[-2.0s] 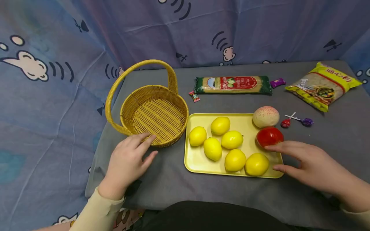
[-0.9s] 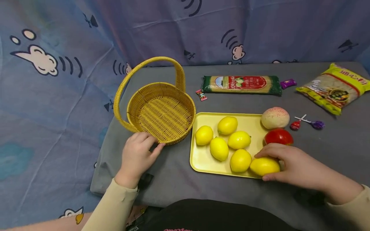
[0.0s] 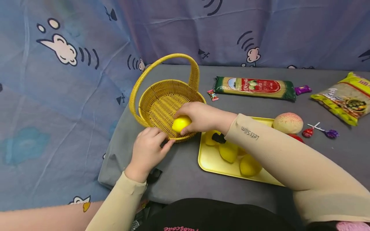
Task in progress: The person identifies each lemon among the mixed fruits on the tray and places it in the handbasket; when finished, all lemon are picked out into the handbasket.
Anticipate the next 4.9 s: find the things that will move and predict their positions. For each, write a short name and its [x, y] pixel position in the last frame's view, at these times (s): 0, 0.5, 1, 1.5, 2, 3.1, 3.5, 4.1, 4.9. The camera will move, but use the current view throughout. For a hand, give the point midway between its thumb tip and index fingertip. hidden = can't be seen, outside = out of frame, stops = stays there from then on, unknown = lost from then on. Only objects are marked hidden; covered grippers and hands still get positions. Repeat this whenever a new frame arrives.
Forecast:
yellow lemon: [250, 165] [250, 165] [250, 165] [251, 164] [252, 167] [198, 118] [191, 122] [184, 129] [182, 128]
right hand: [184, 126] [184, 128] [217, 128] [254, 162] [252, 168] [199, 120] [191, 124] [193, 123] [230, 151]

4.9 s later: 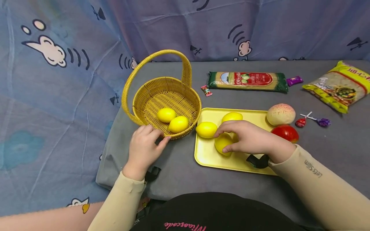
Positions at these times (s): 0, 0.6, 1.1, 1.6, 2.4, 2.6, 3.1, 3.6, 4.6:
yellow lemon: [224, 144] [221, 152] [221, 154] [212, 140] [181, 118] [178, 120] [173, 125] [170, 123] [170, 123]
right hand: [224, 145] [226, 154] [224, 156] [218, 141] [188, 118] [187, 120] [185, 124] [191, 118] [208, 133]

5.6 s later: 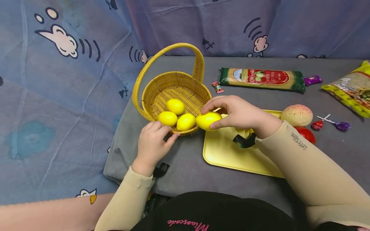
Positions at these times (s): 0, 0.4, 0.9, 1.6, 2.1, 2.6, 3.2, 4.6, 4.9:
yellow lemon: [209, 121] [195, 108] [191, 115] [193, 116] stops
yellow lemon: hidden hidden hidden hidden hidden [244, 120] [240, 119] [193, 100] [190, 103]
right hand: [212, 121] [197, 109] [195, 117] [197, 115] [224, 113] [245, 117] [241, 120] [195, 101] [193, 103]

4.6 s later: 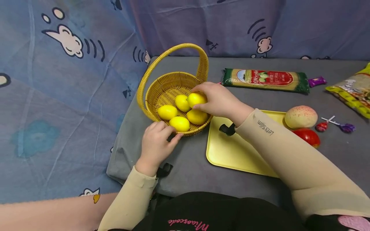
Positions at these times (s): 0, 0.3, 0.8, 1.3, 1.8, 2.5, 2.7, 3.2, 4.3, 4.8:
yellow lemon: [197, 101] [194, 104] [191, 107] [193, 106] [193, 106] [193, 106] [193, 106] [193, 106] hidden hidden
yellow lemon: [268, 130] [268, 130] [268, 130] [268, 130] [268, 130] [265, 132] [262, 134] [248, 120] [178, 109] [181, 110]
right hand: [199, 101] [196, 103] [194, 107] [215, 97] [253, 113] [261, 131] [257, 133] [244, 119] [182, 108] [185, 109]

